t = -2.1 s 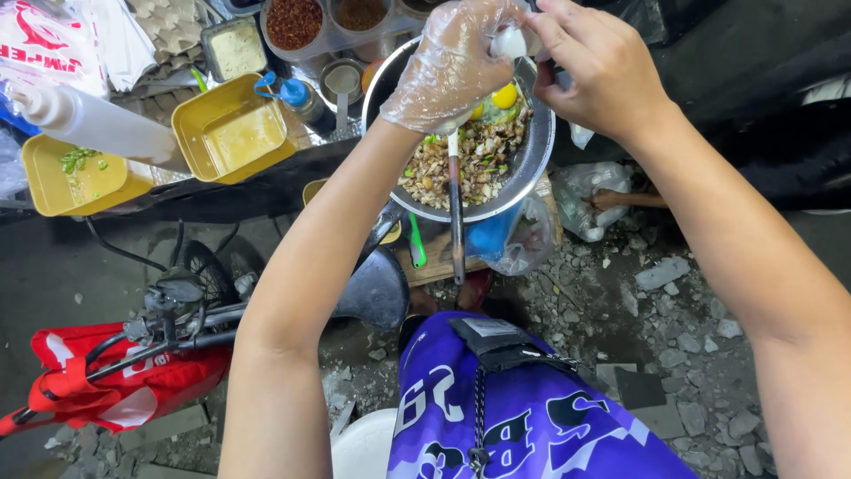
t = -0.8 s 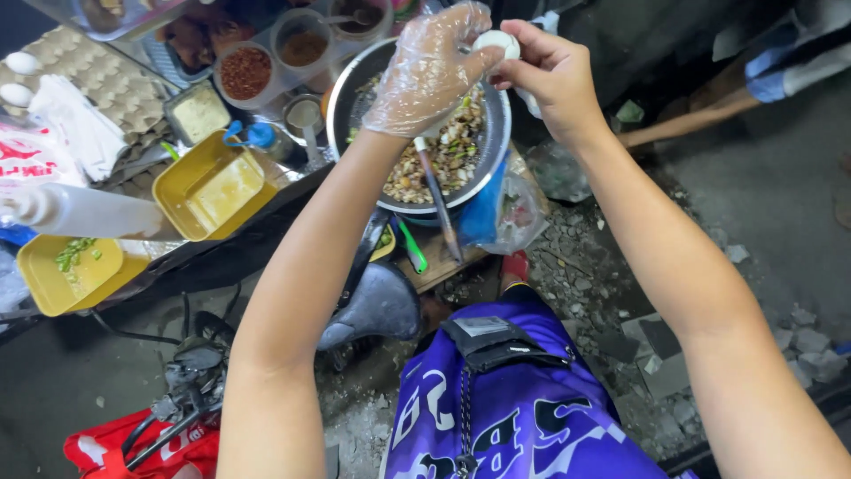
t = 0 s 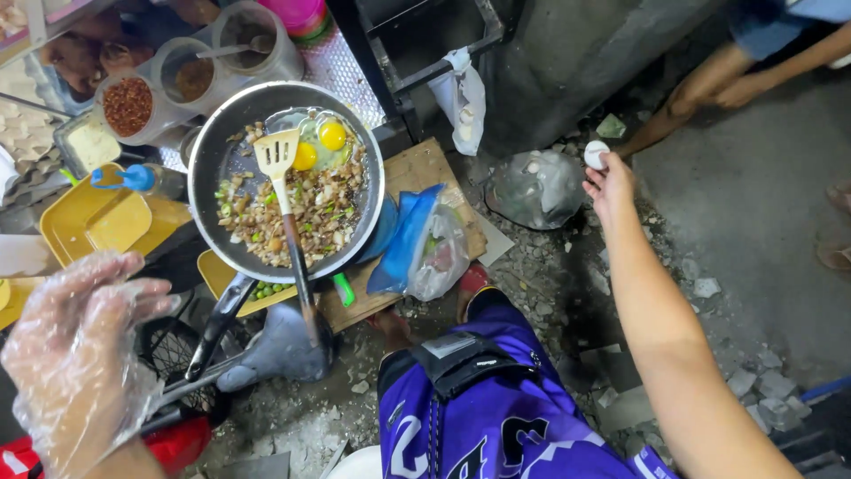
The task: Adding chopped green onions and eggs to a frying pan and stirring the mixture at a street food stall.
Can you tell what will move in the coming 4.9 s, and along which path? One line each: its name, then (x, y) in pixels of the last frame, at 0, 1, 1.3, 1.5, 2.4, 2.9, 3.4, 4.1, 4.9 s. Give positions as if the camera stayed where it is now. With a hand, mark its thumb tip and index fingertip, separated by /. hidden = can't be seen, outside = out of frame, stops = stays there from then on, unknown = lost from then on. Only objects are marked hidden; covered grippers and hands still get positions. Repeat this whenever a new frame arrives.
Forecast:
cream slotted spatula with dark handle: (290, 229) (290, 229) (290, 229) (305, 232) (309, 213) (293, 232) (317, 197) (342, 204) (319, 205)
black frying pan with silver rim: (286, 182) (286, 182) (286, 182) (293, 189) (333, 170) (333, 170) (333, 173) (324, 172) (326, 176)
left hand: (127, 292)/(119, 271) (162, 348)/(165, 348) (157, 360)/(161, 359) (146, 371)/(141, 372) (243, 336)/(225, 338) (243, 334)/(224, 335) (236, 337)/(220, 320) (222, 345)/(220, 332) (214, 344)/(214, 343)
right hand: (602, 155)/(600, 153) (402, 306)/(415, 311) (304, 324)/(318, 322) (328, 313)/(344, 319) (320, 294)/(341, 288) (321, 303)/(342, 298) (355, 265)/(365, 247) (411, 258)/(431, 261) (369, 247)/(393, 249)

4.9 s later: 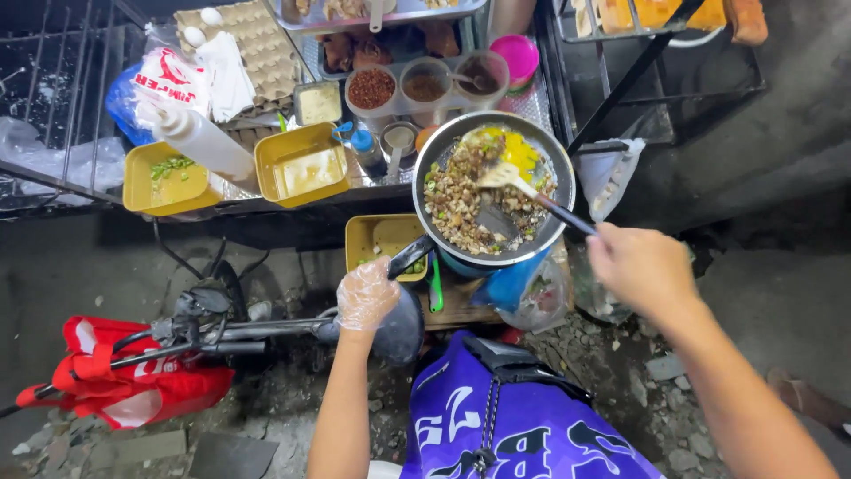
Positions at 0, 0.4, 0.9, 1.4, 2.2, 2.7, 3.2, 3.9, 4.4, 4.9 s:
cream slotted spatula with dark handle: (541, 200) (611, 152) (504, 167) (474, 169) (491, 156) (501, 178) (612, 226) (510, 211) (575, 167) (492, 183)
left hand: (383, 281)/(385, 279) (363, 268)/(363, 266) (356, 263)/(359, 261) (353, 263)/(353, 264) (348, 264)/(349, 266) (350, 262)/(352, 264) (350, 265)/(354, 263) (373, 263)/(357, 262) (368, 264)/(357, 266) (365, 263)/(355, 263)
right hand: (600, 239)/(611, 248) (706, 122)/(692, 130) (579, 145)/(579, 154) (543, 170)/(551, 177) (511, 198)/(516, 202) (530, 221)/(543, 237) (703, 233)/(692, 226) (608, 214)/(581, 201) (660, 141)/(642, 140) (581, 174)/(567, 180)

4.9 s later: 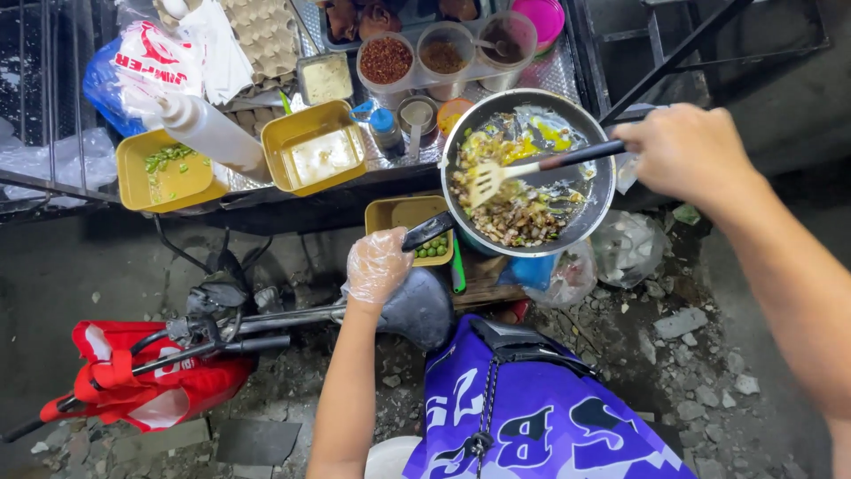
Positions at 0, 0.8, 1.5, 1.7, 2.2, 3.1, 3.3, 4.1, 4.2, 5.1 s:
cream slotted spatula with dark handle: (548, 164) (405, 145) (378, 282) (495, 305) (702, 176) (645, 196) (588, 181) (549, 227) (571, 212) (571, 212)
black frying pan with silver rim: (528, 173) (522, 172) (523, 174) (526, 172) (528, 178) (531, 175) (531, 174) (529, 174) (531, 165) (541, 118)
left hand: (406, 254)/(397, 255) (406, 253)/(397, 256) (403, 253)/(397, 256) (407, 256)/(398, 259) (407, 256)/(399, 258) (407, 254)/(401, 252) (411, 255)/(402, 256) (414, 254)/(406, 255) (406, 250)/(400, 252) (376, 239)/(375, 235)
right hand: (663, 153)/(642, 159) (604, 176)/(608, 180) (632, 297)/(642, 307) (658, 332)/(667, 332) (800, 147)/(769, 154) (696, 144)/(653, 132) (651, 141)/(619, 131) (623, 249)/(635, 225) (677, 244)/(663, 233) (507, 249)/(499, 245)

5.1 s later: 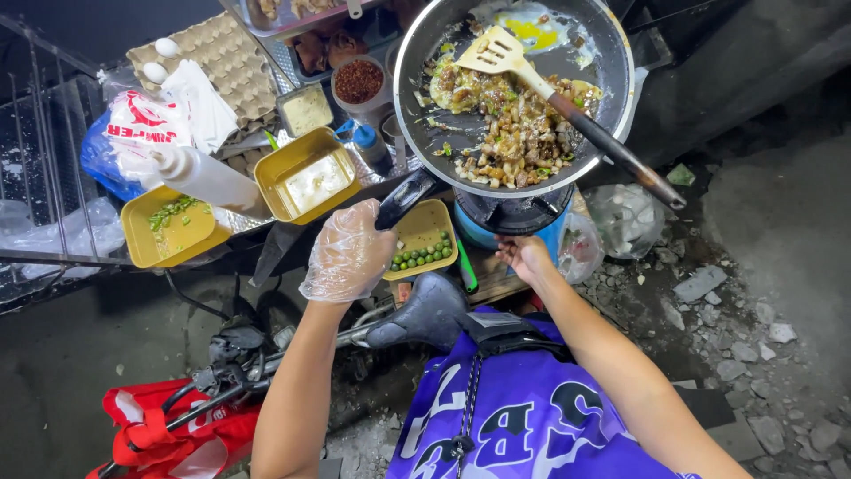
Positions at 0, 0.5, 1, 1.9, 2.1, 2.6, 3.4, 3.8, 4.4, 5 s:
cream slotted spatula with dark handle: (565, 106) (565, 106) (577, 132) (688, 83) (663, 67) (574, 64) (371, 176) (432, 199) (511, 109) (730, 61)
black frying pan with silver rim: (513, 88) (507, 121) (516, 155) (514, 163) (512, 165) (516, 170) (511, 167) (508, 167) (514, 164) (520, 162)
left hand: (379, 236)/(378, 233) (403, 255)/(402, 254) (436, 270)/(433, 265) (418, 273)/(415, 265) (417, 269)/(412, 256) (401, 260)/(400, 257) (399, 257)/(401, 252) (401, 259)/(400, 260) (422, 250)/(402, 242) (427, 245)/(403, 232)
right hand: (511, 234)/(502, 231) (591, 228)/(575, 234) (598, 212)/(615, 202) (750, 85)/(738, 95) (729, 47)/(703, 49) (637, 33)/(610, 39) (632, 231)/(646, 222) (664, 250)/(677, 244) (627, 201)/(630, 192) (680, 210)/(679, 195)

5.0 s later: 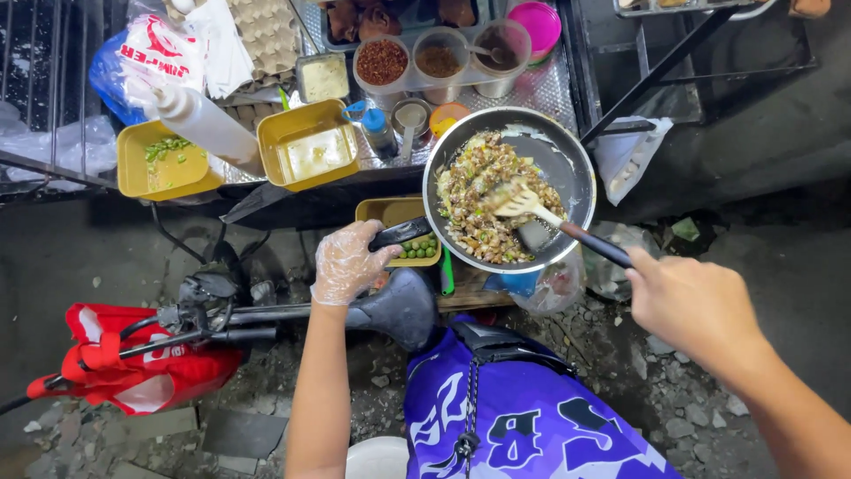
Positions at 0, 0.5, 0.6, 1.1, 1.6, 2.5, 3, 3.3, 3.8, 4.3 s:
cream slotted spatula with dark handle: (568, 229) (539, 258) (526, 243) (523, 204) (663, 191) (508, 157) (502, 155) (486, 145) (497, 128) (511, 143)
black frying pan with silver rim: (509, 189) (512, 189) (511, 189) (507, 187) (503, 190) (495, 187) (491, 180) (488, 178) stops
left hand: (399, 247)/(379, 228) (400, 246)/(382, 229) (400, 246)/(381, 228) (395, 244)/(379, 226) (392, 241)/(376, 223) (387, 234)/(372, 218) stops
right hand: (642, 280)/(646, 265) (615, 313)/(610, 282) (599, 298)/(596, 270) (588, 254)/(590, 235) (761, 210)/(748, 188) (599, 174)/(590, 174) (557, 194)/(569, 198) (542, 193)/(550, 196) (536, 192)/(543, 190) (522, 210)/(535, 205)

